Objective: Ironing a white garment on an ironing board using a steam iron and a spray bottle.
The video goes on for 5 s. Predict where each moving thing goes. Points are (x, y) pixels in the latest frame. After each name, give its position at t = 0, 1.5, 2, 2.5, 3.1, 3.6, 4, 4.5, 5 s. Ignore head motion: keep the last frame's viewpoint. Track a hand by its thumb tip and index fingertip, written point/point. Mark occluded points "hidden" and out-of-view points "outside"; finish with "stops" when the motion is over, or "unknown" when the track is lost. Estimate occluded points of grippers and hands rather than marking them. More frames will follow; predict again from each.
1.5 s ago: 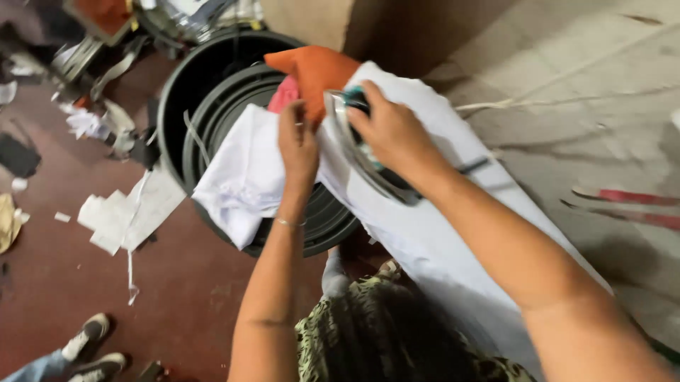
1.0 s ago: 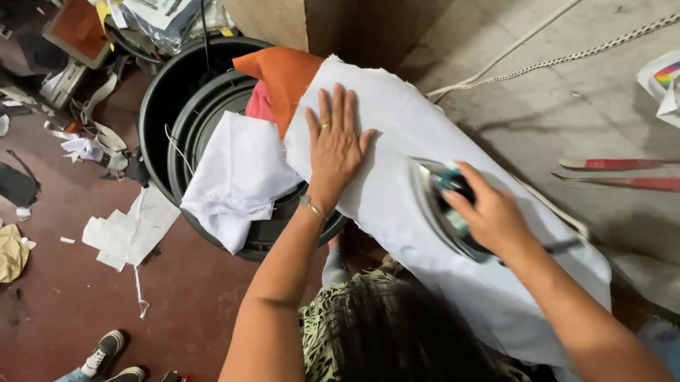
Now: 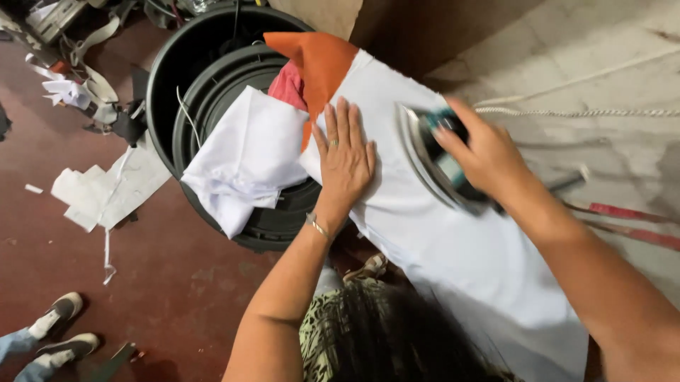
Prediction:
black and teal steam iron: (444, 159) (502, 245) (447, 202) (396, 150) (447, 211) (459, 216) (423, 155) (450, 198) (416, 172)
white garment: (457, 233) (456, 272) (445, 255) (441, 236) (433, 256) (426, 249) (448, 248) (449, 251) (440, 246)
left hand: (372, 145)/(354, 110) (418, 241)/(409, 198) (374, 154)/(352, 119) (427, 263)/(429, 258) (527, 338)/(537, 294) (527, 349)/(546, 317) (535, 356)/(559, 324) (529, 350)/(552, 318) (486, 345)/(502, 341)
right hand: (442, 134)/(444, 102) (512, 235)/(524, 192) (434, 190)/(441, 146) (381, 123)/(385, 77) (446, 199)/(450, 154) (457, 200)/(467, 159) (412, 122)/(422, 81) (442, 174)/(451, 134) (411, 152)/(423, 105)

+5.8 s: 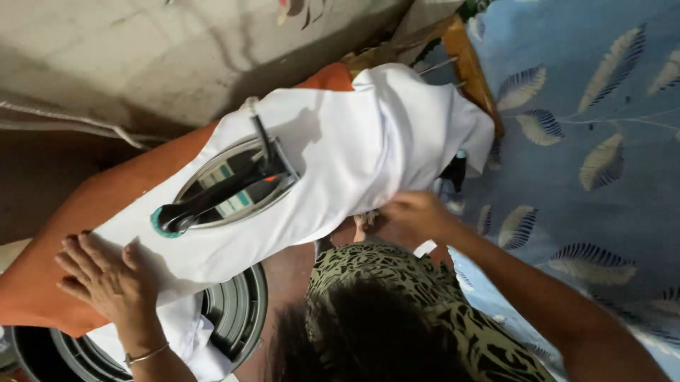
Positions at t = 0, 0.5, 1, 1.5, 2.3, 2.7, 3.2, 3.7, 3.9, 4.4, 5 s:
white garment: (319, 170) (319, 170) (319, 170) (319, 170) (319, 170) (319, 170) (319, 170) (319, 170) (319, 170) (292, 180) (291, 197)
red spray bottle: (454, 175) (453, 176) (463, 245) (265, 331) (167, 314) (177, 317) (217, 309) (432, 226) (458, 213) (487, 192) (440, 179)
left hand: (132, 242)/(80, 235) (185, 269)/(145, 273) (458, 271)/(433, 218) (323, 328)/(279, 279) (212, 328)/(196, 285) (218, 337)/(203, 291) (266, 333)/(251, 288) (317, 278)/(308, 255) (362, 257)/(364, 245) (451, 173)/(458, 161) (371, 245)/(375, 226)
right hand: (388, 219)/(382, 207) (444, 180)/(451, 181) (476, 222)/(483, 231) (252, 322)/(215, 303) (157, 296)/(126, 272) (168, 298)/(133, 276) (208, 299)/(175, 271) (427, 218)/(434, 213) (456, 201)/(462, 200) (483, 182)/(491, 181) (440, 176)/(448, 166)

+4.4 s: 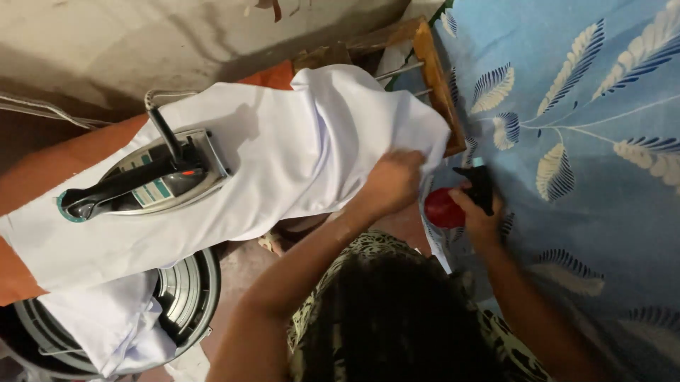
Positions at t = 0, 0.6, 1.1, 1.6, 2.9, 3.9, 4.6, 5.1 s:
black and teal steam iron: (149, 178) (149, 178) (149, 178) (136, 193) (12, 237) (49, 219) (64, 213) outside
white garment: (255, 170) (243, 190) (173, 227) (39, 315) stops
red spray bottle: (455, 202) (417, 182) (390, 190) stops
left hand: (411, 177)/(419, 164) (324, 245)/(333, 225) (145, 264)/(124, 255) (125, 252)/(81, 252) (130, 253)/(84, 253) (131, 249)/(80, 250) (143, 246)/(94, 249) (134, 250)/(86, 253)
right hand: (450, 190)/(460, 189) (414, 179)/(426, 170) (355, 158)/(351, 143) (101, 196)/(138, 188) outside outside (9, 219)/outside outside

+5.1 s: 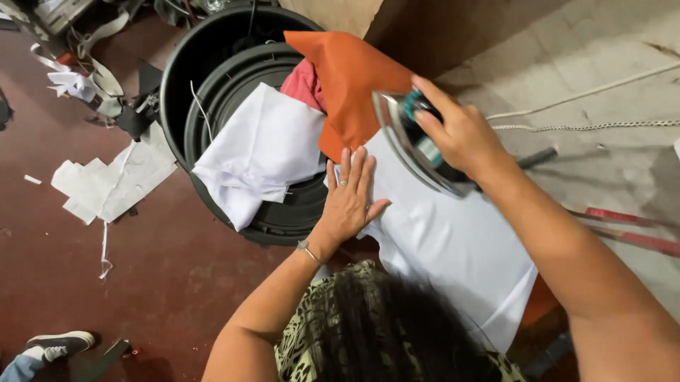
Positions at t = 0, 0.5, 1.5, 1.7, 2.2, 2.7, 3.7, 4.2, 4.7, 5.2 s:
black and teal steam iron: (423, 143) (468, 206) (565, 270) (511, 257) (495, 244) (540, 323) (567, 348) (565, 338) (584, 347) (584, 347)
white garment: (446, 233) (446, 233) (454, 209) (411, 183) (329, 117) (172, 110) hidden hidden (464, 223) (438, 171)
left hand: (392, 203)/(372, 158) (388, 196)/(370, 155) (361, 83)/(351, 85) (350, 64)/(346, 63) (302, 34)/(267, 30) (55, 42)/(41, 40) unknown
right hand: (417, 114)/(412, 78) (468, 194)/(465, 158) (576, 247)/(581, 215) (529, 244)/(533, 208) (511, 230)/(513, 198) (573, 307)/(587, 289) (606, 346)/(623, 341) (583, 332)/(617, 328) (499, 312)/(512, 288) (475, 288)/(478, 280)

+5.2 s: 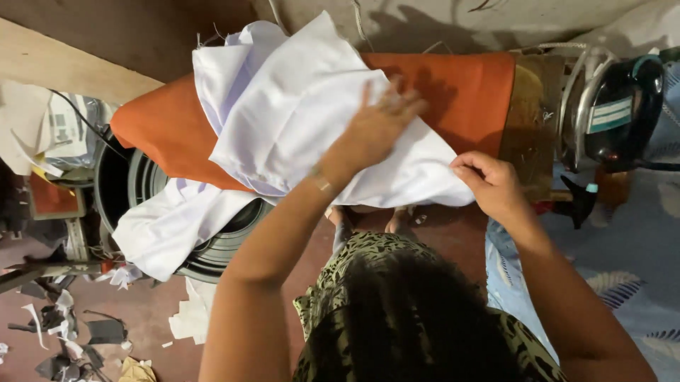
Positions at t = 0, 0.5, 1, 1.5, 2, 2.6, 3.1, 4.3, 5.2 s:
white garment: (313, 133) (339, 152) (237, 205) (329, 115) (333, 132) stops
red spray bottle: (558, 204) (558, 204) (558, 204) (558, 204) (558, 204) (566, 208) (621, 235) (574, 223) (538, 224)
left hand: (388, 141)/(422, 104) (279, 90)/(279, 96) (58, 195)/(64, 165) (202, 41)/(148, 1) (309, 105)/(280, 67) (452, 183)/(467, 155) (456, 181)/(462, 160) (483, 201)/(501, 170) (455, 193)/(437, 158)
right hand: (454, 168)/(451, 161) (524, 207)/(516, 189) (569, 200)/(570, 196) (490, 59)/(494, 49) (565, 241)/(588, 233) (558, 217)/(567, 223) (605, 209)/(580, 220) (517, 201)/(512, 194) (485, 203)/(480, 198)

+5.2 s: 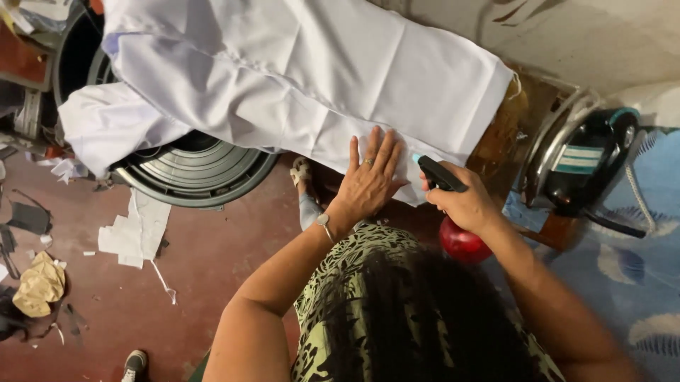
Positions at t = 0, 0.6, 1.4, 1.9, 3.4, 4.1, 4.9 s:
white garment: (308, 85) (308, 85) (308, 79) (304, 68) stops
red spray bottle: (459, 218) (392, 194) (416, 188) (391, 184) (355, 125) (411, 149) (345, 154)
left hand: (406, 183)/(401, 141) (373, 163)/(359, 122) (361, 162)/(357, 120) (373, 171)/(370, 128) (336, 158)/(320, 107) (328, 154)/(316, 103) (329, 158)/(323, 108)
right hand: (426, 196)/(424, 190) (389, 178)/(386, 171) (422, 179)/(419, 161) (400, 177)/(392, 166) (369, 100)/(365, 95) (426, 143)/(422, 132) (359, 159)/(350, 149)

